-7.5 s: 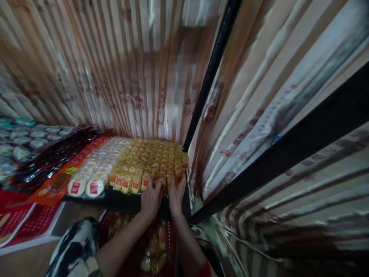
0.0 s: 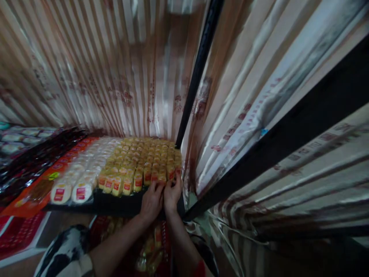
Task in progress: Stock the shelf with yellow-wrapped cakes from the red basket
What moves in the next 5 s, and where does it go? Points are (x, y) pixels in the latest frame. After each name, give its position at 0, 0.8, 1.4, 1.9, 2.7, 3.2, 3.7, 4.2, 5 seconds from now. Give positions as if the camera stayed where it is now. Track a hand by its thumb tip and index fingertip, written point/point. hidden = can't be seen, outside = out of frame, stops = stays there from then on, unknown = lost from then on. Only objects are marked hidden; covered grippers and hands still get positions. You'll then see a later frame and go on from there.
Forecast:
yellow-wrapped cake: (138, 181) (138, 181) (138, 181) (138, 181) (138, 181) (138, 181) (134, 174) (138, 176) (161, 165)
left hand: (161, 193)/(165, 186) (159, 199)/(164, 192) (163, 196)/(165, 185) (162, 188)/(163, 182) (162, 186)/(163, 179) (161, 187)/(163, 179) (139, 183)/(143, 173) (139, 185)/(145, 174) (160, 166)/(160, 158)

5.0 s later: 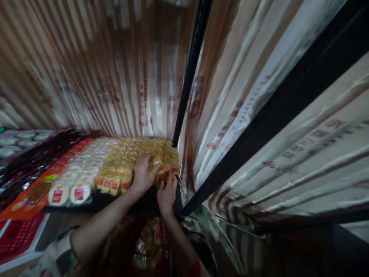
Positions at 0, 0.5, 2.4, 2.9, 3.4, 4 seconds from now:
yellow-wrapped cake: (157, 163) (176, 169) (175, 173) stops
yellow-wrapped cake: (126, 183) (126, 183) (126, 183) (118, 179) (120, 176) (158, 164)
left hand: (157, 164)/(156, 156) (174, 168)/(175, 160) (143, 190)/(146, 183) (128, 185)/(125, 175) (129, 187)/(123, 176) (162, 169)/(159, 157)
right hand: (165, 183)/(169, 173) (164, 186)/(165, 180) unknown

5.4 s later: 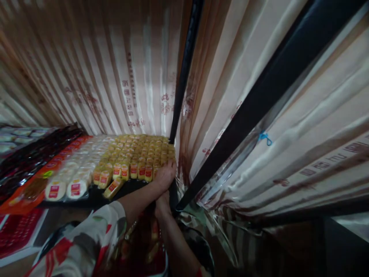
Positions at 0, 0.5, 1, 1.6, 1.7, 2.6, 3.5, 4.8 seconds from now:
left hand: (172, 170)/(174, 167) (174, 172)/(174, 167) (167, 168)/(166, 167) (155, 178)/(153, 174) (156, 178)/(153, 174) (160, 175)/(160, 171) (161, 175)/(160, 175) (112, 191)/(115, 182)

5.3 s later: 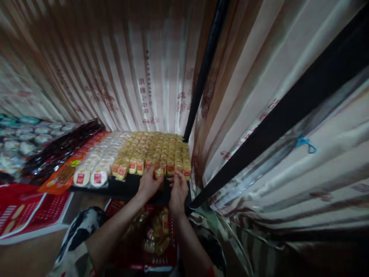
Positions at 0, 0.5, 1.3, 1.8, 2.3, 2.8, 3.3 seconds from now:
yellow-wrapped cake: (159, 174) (169, 170) (171, 171) (172, 170) (171, 168) (170, 172) (170, 172)
left hand: (160, 175)/(159, 166) (173, 171)/(168, 163) (169, 171)/(168, 166) (170, 171)/(171, 172) (171, 175)/(172, 172) (161, 199)/(169, 194) (133, 239)/(138, 238)
right hand: (177, 175)/(175, 172) (180, 176)/(181, 172) (179, 175)/(180, 170) (181, 177)/(185, 172) (180, 177)/(184, 171) (178, 178)/(178, 174) (128, 237)/(123, 234)

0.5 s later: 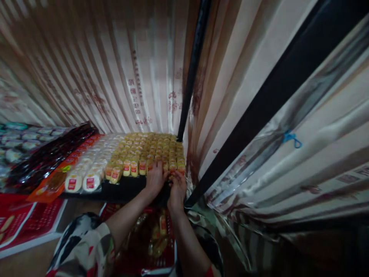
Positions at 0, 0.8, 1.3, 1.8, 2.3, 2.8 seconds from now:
left hand: (167, 171)/(162, 164) (163, 172)/(162, 166) (164, 172)/(165, 172) (165, 175)/(167, 172) (155, 200)/(164, 195) (128, 244)/(135, 242)
right hand: (174, 176)/(174, 172) (173, 175)/(174, 170) (175, 177)/(179, 172) (174, 177)/(179, 171) (171, 178)/(172, 174) (122, 243)/(117, 240)

